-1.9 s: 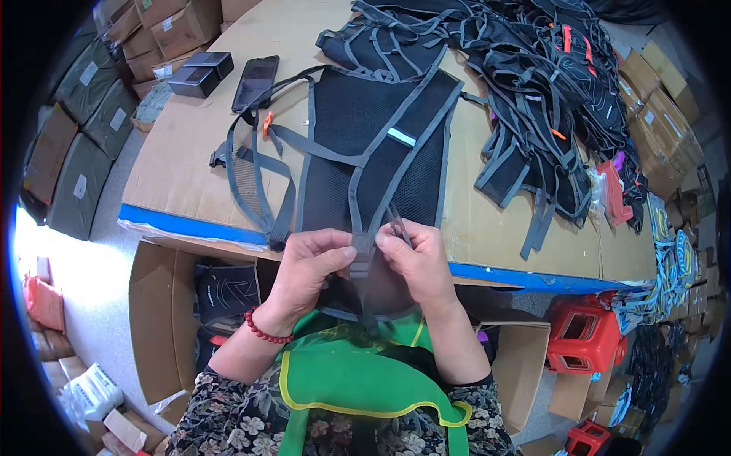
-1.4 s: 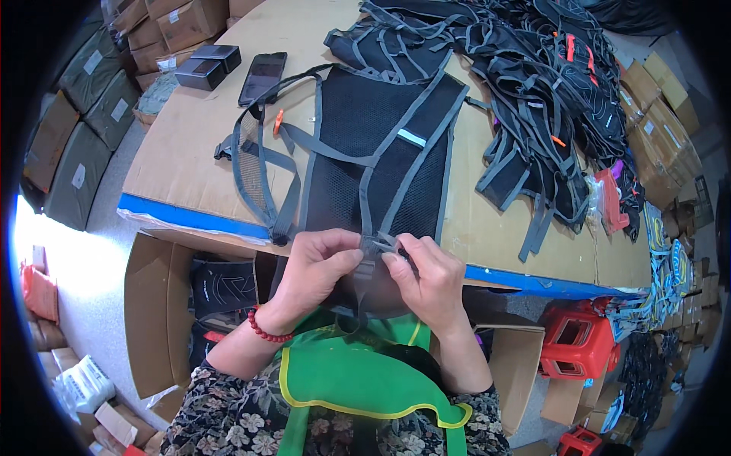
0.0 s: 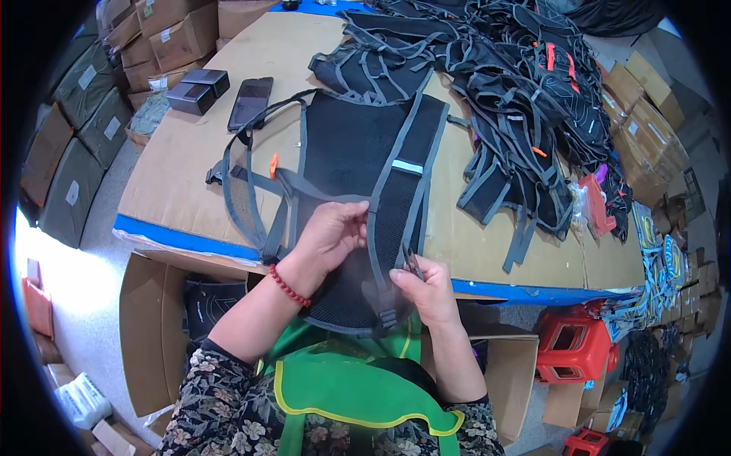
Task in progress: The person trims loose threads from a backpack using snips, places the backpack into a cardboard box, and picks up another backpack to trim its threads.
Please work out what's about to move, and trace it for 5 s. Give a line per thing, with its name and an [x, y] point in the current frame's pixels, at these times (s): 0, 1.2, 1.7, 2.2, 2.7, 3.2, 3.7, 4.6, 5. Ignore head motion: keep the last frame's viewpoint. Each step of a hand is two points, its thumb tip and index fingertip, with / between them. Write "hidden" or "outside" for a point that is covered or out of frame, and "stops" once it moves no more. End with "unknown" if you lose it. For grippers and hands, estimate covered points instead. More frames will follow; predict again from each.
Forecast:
black mesh backpack with gray straps and orange buckle: [360, 192] [363, 198] [369, 195] [375, 197] [372, 200] [356, 202] [355, 201] [375, 210] [374, 218]
metal thread snips: [412, 264] [473, 232] [425, 236] [384, 242] [459, 254] [431, 246] [424, 244] [447, 230] [410, 217]
left hand: [363, 200]/[371, 210] [308, 182]/[324, 170] [358, 219]/[371, 207] [351, 229]/[355, 224] [390, 268]/[395, 259] [312, 239]/[296, 190] [217, 167]/[215, 163] [346, 196]/[346, 189] [354, 204]/[351, 213]
right hand: [393, 271]/[398, 275] [443, 243]/[459, 215] [406, 233]/[398, 237] [371, 245]/[370, 250] [442, 247]/[439, 243] [408, 246]/[401, 245] [402, 245]/[395, 248] [420, 232]/[415, 218] [390, 221]/[382, 220]

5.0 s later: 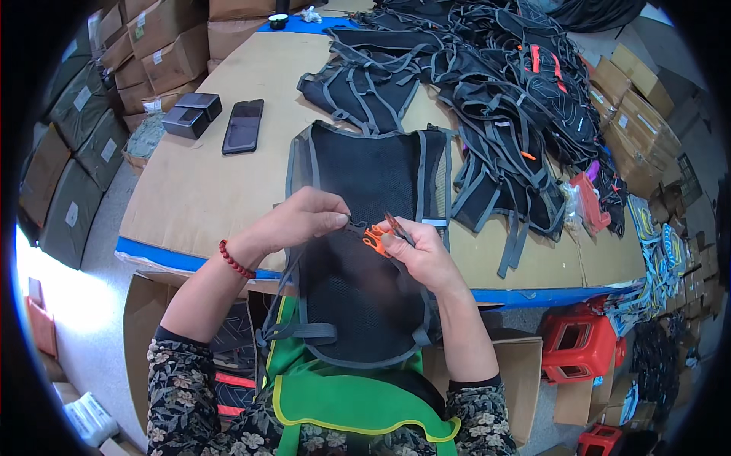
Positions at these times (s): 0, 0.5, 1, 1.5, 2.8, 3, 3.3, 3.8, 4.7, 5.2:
metal thread snips: [400, 230] [394, 237] [395, 235] [422, 225] [409, 259] [396, 274] [375, 297] stops
left hand: [345, 221]/[343, 230] [349, 226]/[345, 235] [357, 230]/[354, 237] [280, 295]/[285, 299] [359, 307]/[357, 320] [347, 303]/[342, 319] [348, 304]/[341, 319] [351, 304]/[345, 318] [345, 315]/[339, 318] [344, 315]/[336, 316]
right hand: [381, 236]/[373, 235] [375, 245]/[373, 238] [373, 238]/[376, 218] [407, 224]/[414, 210] [382, 269]/[383, 269] [392, 295]/[393, 288] [370, 303]/[384, 299] [364, 300]/[384, 284] [368, 302]/[379, 289] [373, 300]/[380, 291]

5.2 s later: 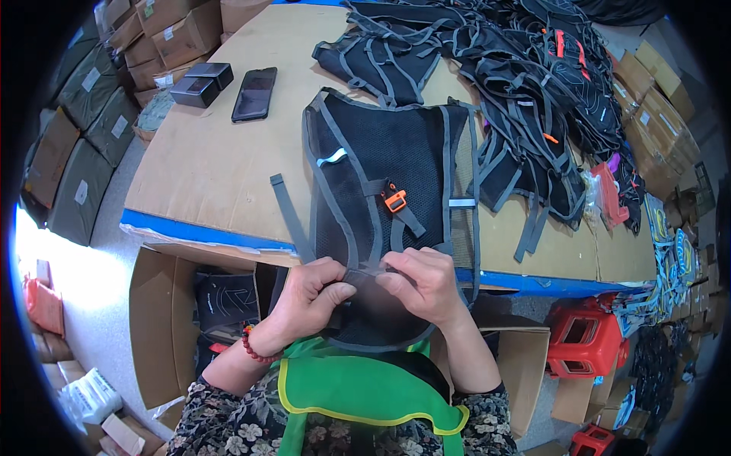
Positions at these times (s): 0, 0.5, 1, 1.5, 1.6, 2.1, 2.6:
black mesh backpack with gray straps and orange buckle: [387, 212] [387, 213] [384, 216] [380, 214] [380, 214] [380, 215] [373, 225]
metal thread snips: [380, 270] [384, 270] [396, 257] [406, 231] [406, 231] [409, 232] [450, 307]
left hand: [351, 291]/[342, 292] [350, 291]/[344, 289] [362, 300]/[352, 298] [383, 319]/[371, 318] [387, 320]/[375, 319] [384, 299]/[378, 300] [260, 286]/[293, 301]
right hand: [383, 276]/[391, 266] [378, 280]/[391, 269] [372, 262]/[383, 221] [380, 239]/[384, 218] [380, 238]/[384, 215] [377, 238]/[385, 220] [424, 316]/[416, 290]

